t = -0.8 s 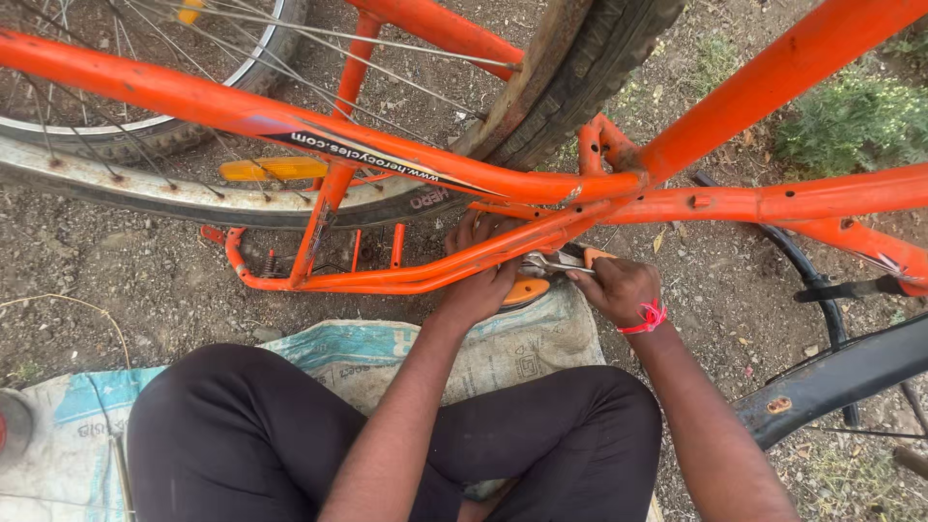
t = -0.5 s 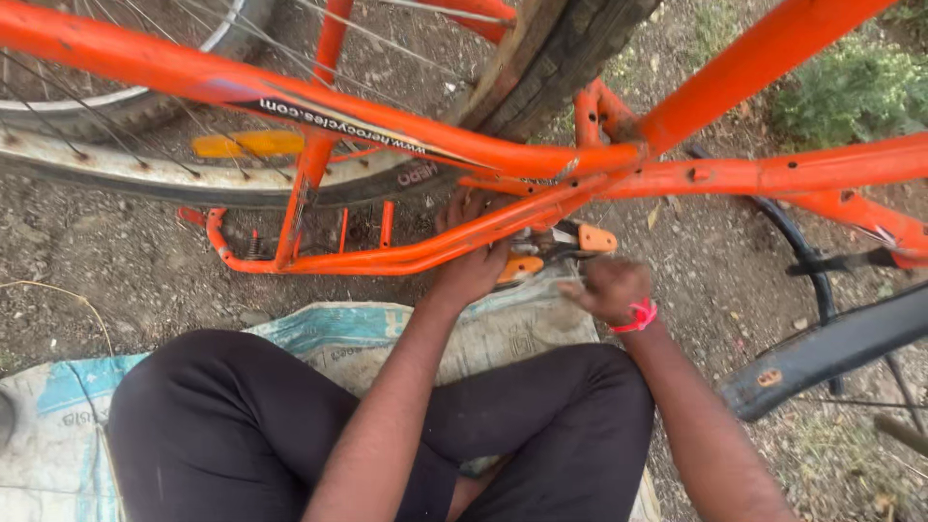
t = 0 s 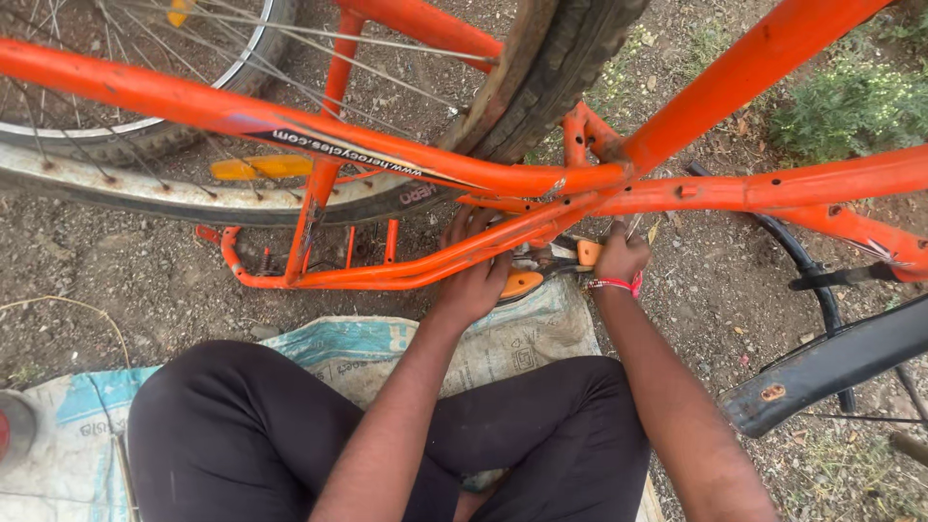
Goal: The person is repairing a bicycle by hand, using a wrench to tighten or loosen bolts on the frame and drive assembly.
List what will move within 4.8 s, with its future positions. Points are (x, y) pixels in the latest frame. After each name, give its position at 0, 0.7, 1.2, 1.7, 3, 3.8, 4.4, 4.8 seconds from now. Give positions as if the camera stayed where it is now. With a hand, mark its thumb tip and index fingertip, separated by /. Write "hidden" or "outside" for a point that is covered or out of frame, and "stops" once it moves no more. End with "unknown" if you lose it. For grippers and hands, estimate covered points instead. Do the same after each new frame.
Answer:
small silver wrench: (632, 228) (627, 230) (580, 292) hidden hidden (569, 269) (575, 264) (578, 260)
right hand: (616, 220)/(607, 237) (618, 238)/(621, 255) (623, 315)/(619, 294) (563, 238)/(561, 189) (609, 296)/(618, 276) (612, 284)/(617, 264) (576, 230)/(587, 212) (597, 246)/(623, 226)

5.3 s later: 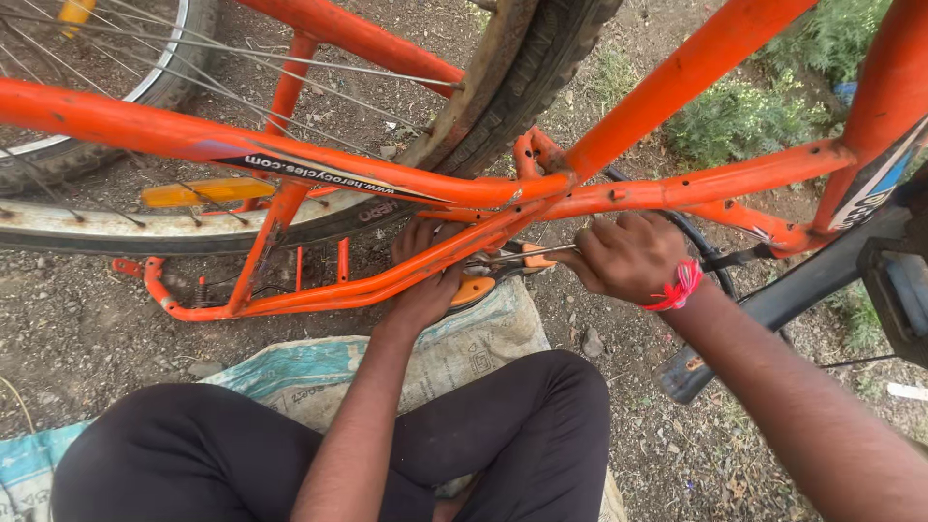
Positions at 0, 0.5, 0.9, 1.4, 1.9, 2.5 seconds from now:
small silver wrench: (536, 252) (506, 273) (512, 268) (504, 313) (501, 289) (492, 285)
left hand: (460, 253)/(462, 225) (460, 249)/(449, 218) (462, 257)/(458, 238) (457, 287)/(449, 254) (459, 280)/(456, 252) (444, 292)/(454, 254)
right hand: (557, 253)/(598, 249) (527, 274)/(546, 272) (525, 277)/(548, 275) (517, 309)/(528, 302) (499, 298)/(523, 289) (494, 292)/(522, 295)

